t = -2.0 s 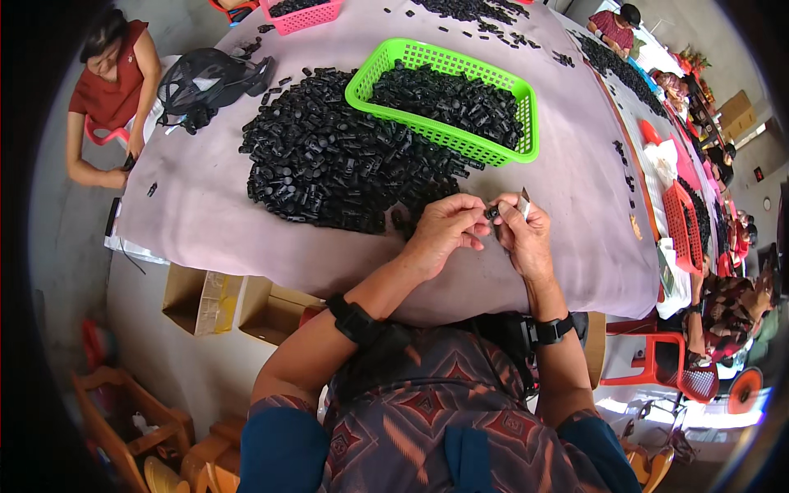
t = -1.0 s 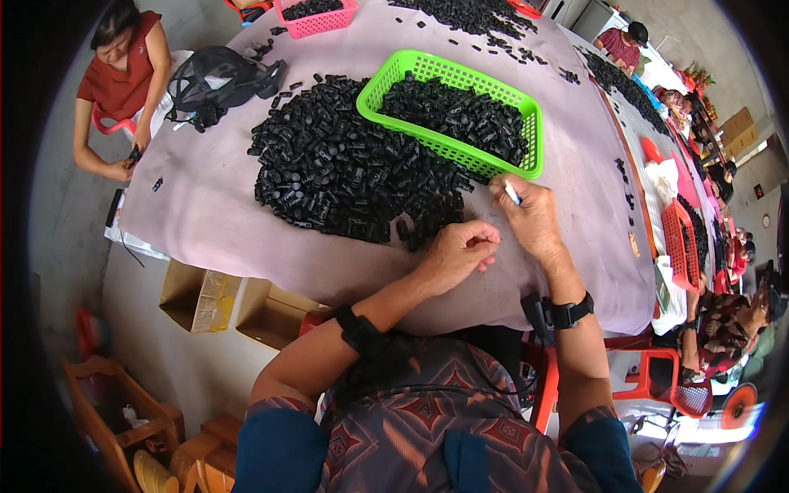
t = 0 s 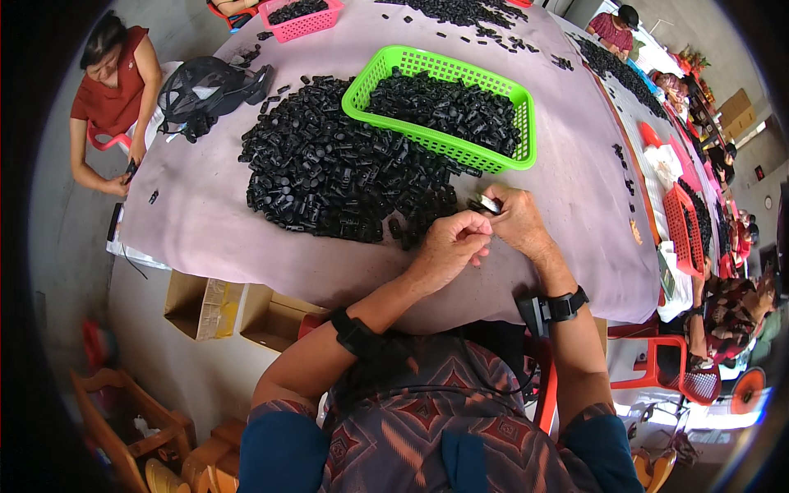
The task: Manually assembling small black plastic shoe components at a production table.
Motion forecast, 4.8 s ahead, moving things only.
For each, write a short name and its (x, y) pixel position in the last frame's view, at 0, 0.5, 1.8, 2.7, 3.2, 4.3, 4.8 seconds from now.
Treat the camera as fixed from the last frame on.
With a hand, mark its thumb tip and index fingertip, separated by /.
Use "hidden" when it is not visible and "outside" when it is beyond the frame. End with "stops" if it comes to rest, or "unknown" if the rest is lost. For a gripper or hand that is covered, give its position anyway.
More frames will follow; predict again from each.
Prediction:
small knife with white wrapped handle: (488, 203) (505, 217) (511, 214) (510, 215) (510, 218) (518, 215) (516, 214)
small black plastic part: (475, 206) (483, 222) (484, 220) (483, 221) (481, 230) (488, 217) (485, 222)
left hand: (488, 239)/(491, 235) (475, 214)/(478, 212) (474, 215)/(478, 214) (475, 215)/(482, 211) (477, 213)/(484, 226) stops
right hand: (487, 212)/(492, 207) (493, 227)/(492, 226) (491, 215)/(485, 218) (486, 225)/(495, 222) (489, 220)/(482, 213) (493, 219)/(490, 212) (493, 214)/(489, 216)

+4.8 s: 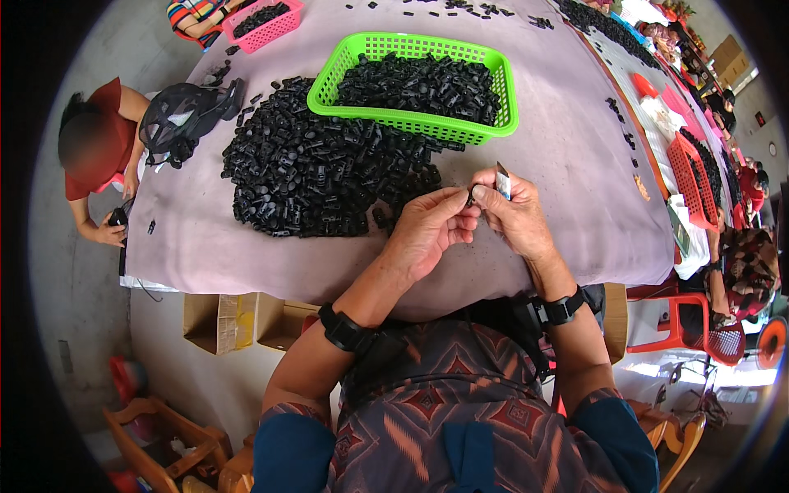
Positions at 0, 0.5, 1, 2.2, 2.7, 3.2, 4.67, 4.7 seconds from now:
small knife with white wrapped handle: (503, 184) (499, 183) (498, 187) (506, 149) (466, 163) (473, 164) (489, 187) (489, 187)
small black plastic part: hidden hidden hidden hidden hidden (460, 167) (462, 188) (462, 188)
left hand: (461, 194)/(473, 197) (466, 198)/(474, 197) (458, 192)/(470, 198) (475, 205)/(482, 207) (484, 220)/(489, 219) (481, 216)/(486, 215) (454, 188)/(466, 195) (455, 188)/(466, 195)
right hand: (478, 188)/(475, 190) (476, 186)/(474, 193) (471, 192)/(468, 187) (483, 152)/(483, 154) (467, 167)/(465, 150) (469, 172)/(471, 163) (464, 194)/(459, 186) (464, 192)/(460, 186)

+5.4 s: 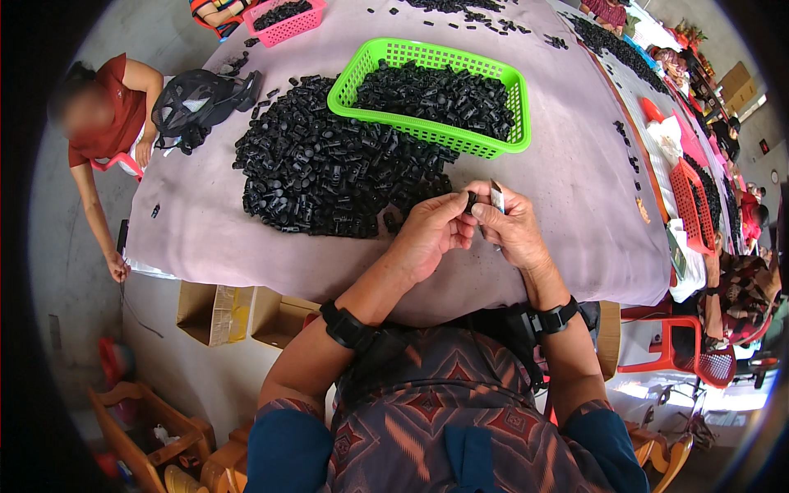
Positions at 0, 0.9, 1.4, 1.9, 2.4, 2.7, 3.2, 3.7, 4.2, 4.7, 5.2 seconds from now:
small knife with white wrapped handle: (497, 198) (504, 195) (500, 195) (499, 193) (498, 198) (498, 196) (499, 199) (501, 197) (486, 201) (478, 206) (479, 206)
right hand: (477, 204)/(470, 192) (483, 194)/(479, 201) (477, 197)/(482, 208) (480, 194)/(476, 203) (471, 206)/(475, 202) (475, 200)/(473, 202) (476, 203)/(476, 202) (479, 198)/(474, 200) (483, 201)/(476, 198) (471, 206)/(470, 205) (470, 205)/(471, 209)

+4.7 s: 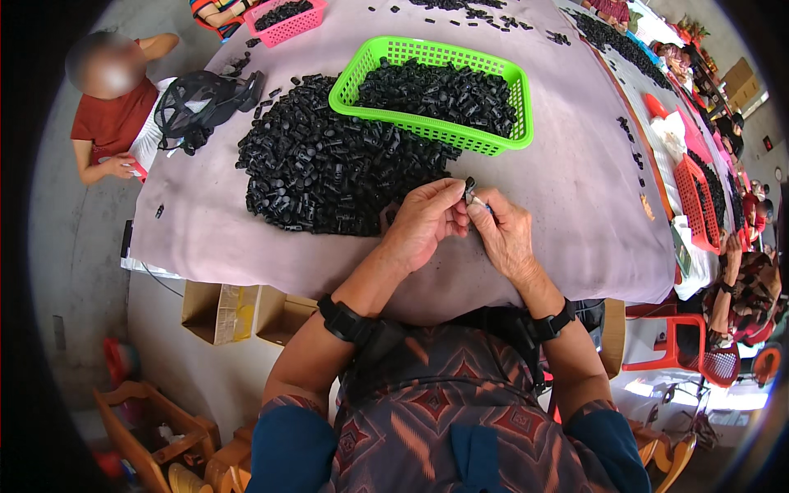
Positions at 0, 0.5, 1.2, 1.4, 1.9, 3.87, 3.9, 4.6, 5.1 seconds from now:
small knife with white wrapped handle: (481, 203) (482, 204) (489, 199) (484, 205) (482, 205) (486, 205) (486, 205) (498, 195) (506, 197)
small black plastic part: (469, 189) (469, 191) (472, 189) (469, 189) (469, 191) (472, 194) (472, 194) (481, 198) (480, 200)
left hand: (459, 182)/(464, 197) (462, 187)/(465, 207) (463, 184)/(468, 206) (463, 185)/(468, 205) (459, 185)/(463, 205) (460, 187)/(464, 208) (459, 187)/(464, 208) (473, 194)/(479, 211) (471, 195)/(475, 212)

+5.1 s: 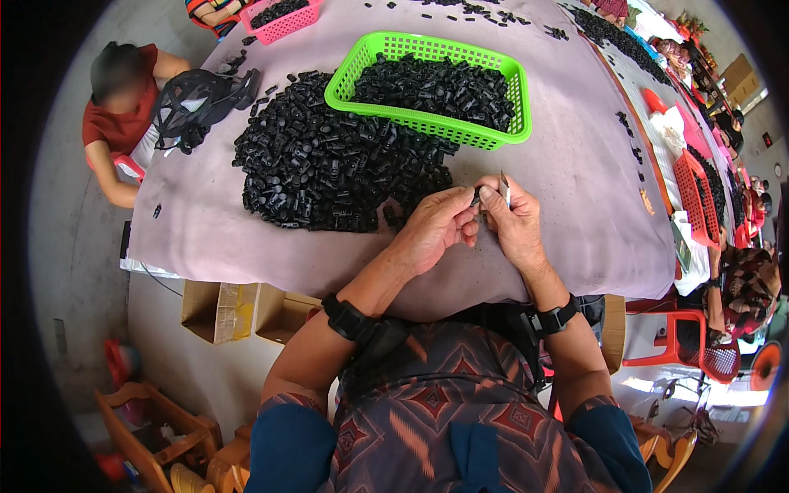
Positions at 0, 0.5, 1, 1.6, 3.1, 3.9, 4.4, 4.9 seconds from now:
small knife with white wrapped handle: (504, 192) (504, 192) (501, 193) (504, 192) (475, 169) (470, 176) (503, 169) (501, 197)
small black plastic part: hidden hidden hidden hidden hidden (460, 182) (483, 196) (481, 198)
left hand: (468, 190)/(472, 207) (469, 191)/(472, 207) (466, 190)/(470, 208) (466, 186)/(471, 207) (504, 243)/(498, 245) (503, 243)/(498, 244) (481, 205)/(484, 207) (474, 191)/(478, 197)
right hand: (482, 195)/(480, 193) (481, 196)/(479, 194) (480, 195)/(478, 196) (480, 194)/(480, 195) (455, 178)/(459, 169) (469, 185)/(468, 175) (483, 185)/(486, 185) (476, 204)/(481, 196)

